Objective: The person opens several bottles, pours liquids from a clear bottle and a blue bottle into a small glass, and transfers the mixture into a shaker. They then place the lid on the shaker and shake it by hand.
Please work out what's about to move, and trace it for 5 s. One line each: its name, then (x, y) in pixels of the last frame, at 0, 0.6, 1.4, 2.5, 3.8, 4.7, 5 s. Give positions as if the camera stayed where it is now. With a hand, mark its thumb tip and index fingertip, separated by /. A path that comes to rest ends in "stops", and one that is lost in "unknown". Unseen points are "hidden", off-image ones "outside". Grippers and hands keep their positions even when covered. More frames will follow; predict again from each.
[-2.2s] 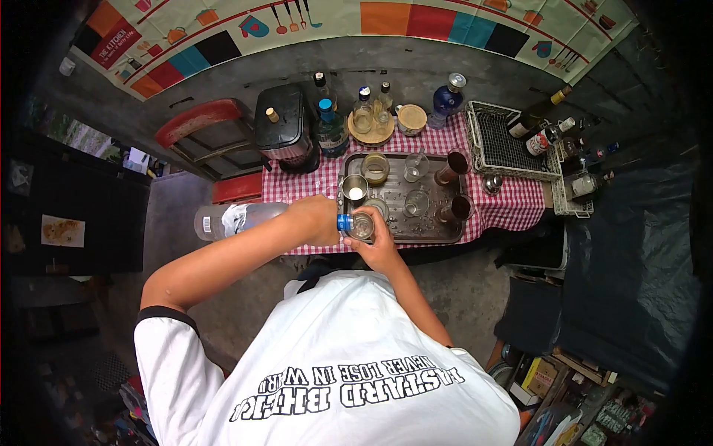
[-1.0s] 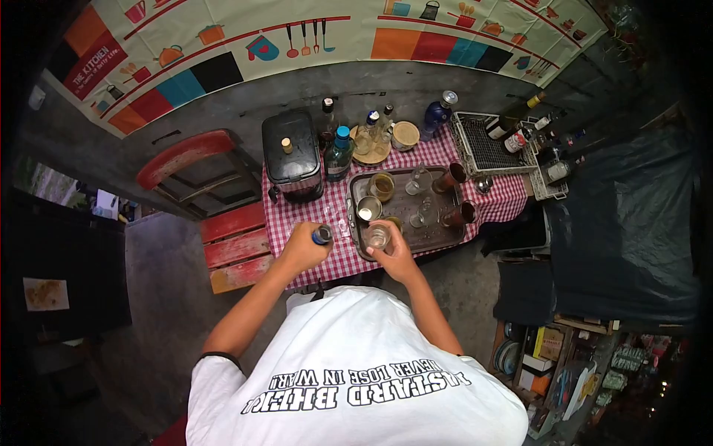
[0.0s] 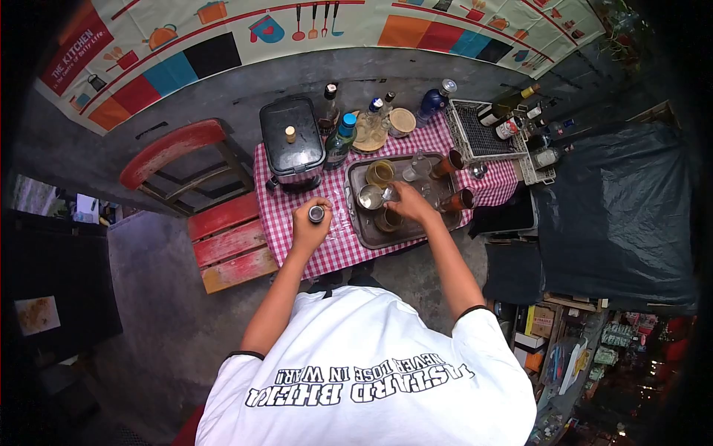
frosted clear bottle with blue neck: (316, 220) (315, 219) (328, 221) (376, 271) (323, 277) (296, 281) (293, 280)
small clear shot glass: (389, 194) (385, 187) (397, 235) (452, 238) (409, 237) (397, 242) (395, 244)
left hand: (328, 210)/(328, 207) (326, 210)/(327, 207) (343, 206)/(336, 217) (429, 255)/(420, 248) (393, 255)/(373, 253) (370, 262)/(353, 257) (366, 263)/(351, 258)
right hand: (386, 205)/(390, 182) (385, 199)/(383, 172) (388, 245)/(394, 224) (452, 253)/(448, 223) (404, 254)/(400, 225) (389, 255)/(388, 230) (389, 260)/(386, 232)

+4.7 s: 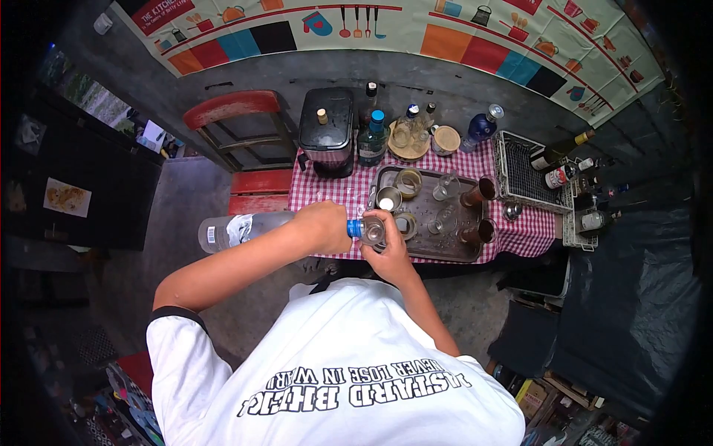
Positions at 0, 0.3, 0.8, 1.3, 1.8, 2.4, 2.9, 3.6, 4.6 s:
frosted clear bottle with blue neck: (267, 229) (265, 227) (264, 224) (262, 222) (265, 221) (269, 220) (274, 219) (306, 219) (317, 202)
small clear shot glass: (373, 232) (370, 233) (365, 233) (364, 234) (366, 233) (369, 234) (373, 231) (396, 222) (402, 197)
left hand: (339, 240)/(329, 232) (335, 240)/(327, 232) (333, 242)/(324, 231) (332, 243)/(322, 232) (334, 240)/(324, 231) (339, 243)/(328, 231) (342, 237)/(330, 227) (334, 206)/(326, 211) (334, 194)/(326, 199)
right hand: (362, 243)/(367, 217) (360, 247)/(364, 218) (356, 247)/(360, 219) (352, 247)/(358, 220) (353, 247)/(359, 219) (356, 247)/(362, 220) (357, 244)/(366, 216) (383, 233)/(393, 207) (399, 207)/(405, 184)

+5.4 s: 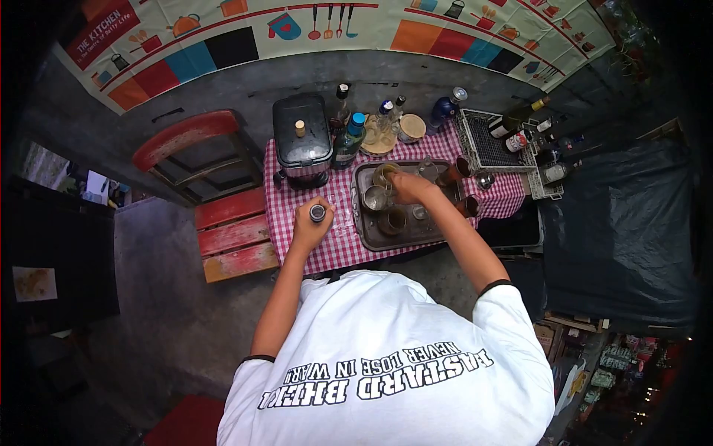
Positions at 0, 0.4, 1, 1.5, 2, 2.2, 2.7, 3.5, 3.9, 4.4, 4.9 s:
frosted clear bottle with blue neck: (317, 220) (318, 220) (319, 221) (327, 224) (348, 241) (371, 247) (378, 265) (354, 272) (346, 272) (336, 279) (337, 279)
small clear shot glass: (385, 187) (378, 194) (399, 172) (392, 238) (462, 186) (435, 208) (431, 233) (436, 246) (433, 248) (424, 251) (416, 256)
right hand: (395, 198)/(388, 177) (388, 207)/(386, 194) (389, 189)/(390, 159) (383, 248)/(388, 222) (448, 202)/(452, 171) (429, 220)/(433, 189) (427, 251)/(424, 219) (432, 262)/(431, 231) (428, 264)/(429, 235) (421, 269)/(420, 243) (409, 271)/(409, 245)

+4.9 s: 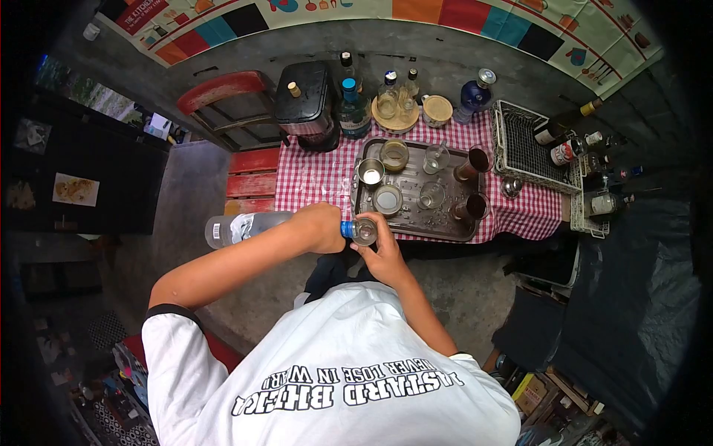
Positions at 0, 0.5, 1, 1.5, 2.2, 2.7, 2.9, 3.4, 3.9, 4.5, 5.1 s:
frosted clear bottle with blue neck: (270, 225) (266, 223) (265, 219) (260, 213) (251, 192) (247, 178) (245, 175) (237, 174) (236, 172) (252, 185) (277, 184)
small clear shot glass: (364, 232) (365, 231) (361, 225) (354, 219) (338, 200) (328, 191) (321, 189) (308, 193) (301, 191) (288, 172) (344, 196)
left hand: (337, 241)/(325, 231) (338, 239)/(324, 230) (333, 234)/(322, 224) (330, 230)/(316, 217) (311, 207)/(302, 196) (301, 197)/(293, 187) (296, 195)/(289, 185) (283, 197)/(277, 187) (276, 193)/(273, 183) (267, 179)/(265, 178) (273, 161)/(274, 169)
right hand: (352, 245)/(358, 217) (352, 244)/(359, 217) (348, 239)/(355, 212) (340, 233)/(348, 204) (325, 213)/(332, 186) (315, 203)/(323, 178) (308, 201)/(319, 176) (295, 203)/(306, 180) (287, 201)/(299, 177) (270, 184)/(289, 155) (328, 201)/(347, 182)

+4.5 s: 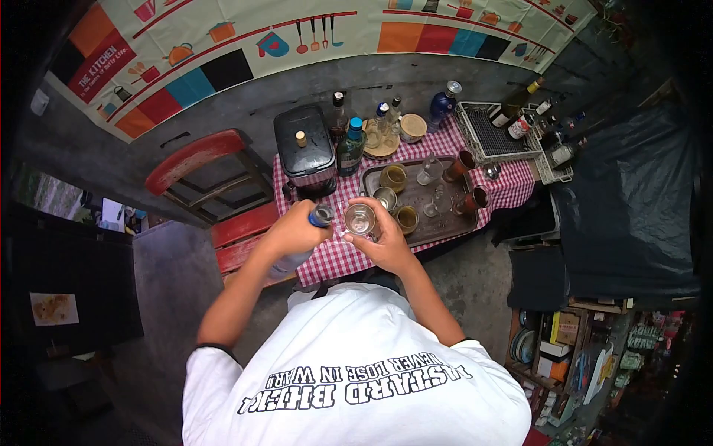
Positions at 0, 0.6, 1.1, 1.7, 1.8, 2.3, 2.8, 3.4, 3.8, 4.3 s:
frosted clear bottle with blue neck: (293, 248) (312, 240) (313, 221) (313, 220) (315, 218) (315, 211) stops
small clear shot glass: (360, 220) (391, 227) (398, 199) (394, 195) (395, 196) (394, 193) (423, 189) (496, 161) (486, 168) (406, 211)
left hand: (329, 235)/(322, 235) (316, 216)/(316, 224) (319, 203)/(317, 210) (322, 202)/(316, 207) (324, 199)/(316, 208) (323, 186)/(317, 201) (322, 203)/(296, 185) (443, 197)/(431, 181) (475, 191)/(464, 162) (404, 226)/(390, 210)
right hand: (345, 238)/(352, 204) (379, 237)/(389, 214) (391, 209)/(398, 189) (392, 205)/(397, 186) (391, 205)/(398, 186) (392, 204)/(397, 186) (414, 204)/(413, 186) (483, 175)/(482, 158) (480, 187)/(472, 162) (411, 221)/(398, 201)

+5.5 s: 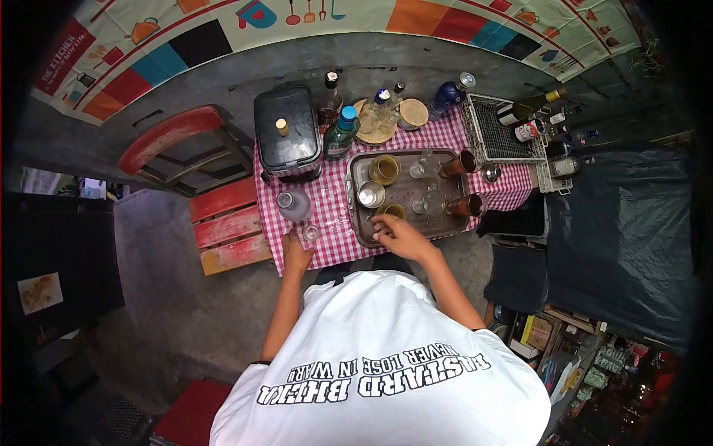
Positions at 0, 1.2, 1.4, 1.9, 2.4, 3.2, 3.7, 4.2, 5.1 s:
blue bottle with silver cap: (449, 96) (448, 94) (446, 94) (450, 104) (519, 101) (400, 289) (364, 318) (359, 323) (384, 277)
left hand: (312, 250)/(293, 229) (389, 240)/(371, 238) (396, 237)/(378, 235) (407, 234)/(389, 228) (426, 211)/(403, 191) (400, 304)/(385, 269) (368, 333)/(352, 300) (360, 342)/(350, 303) (386, 311)/(379, 270)
right hand: (377, 237)/(374, 221) (452, 94)/(455, 79) (450, 91)/(452, 84) (455, 101)/(459, 92) (537, 95)/(538, 88) (430, 312)/(421, 256) (391, 320)/(400, 316) (393, 356)/(395, 320) (456, 298)/(457, 244)

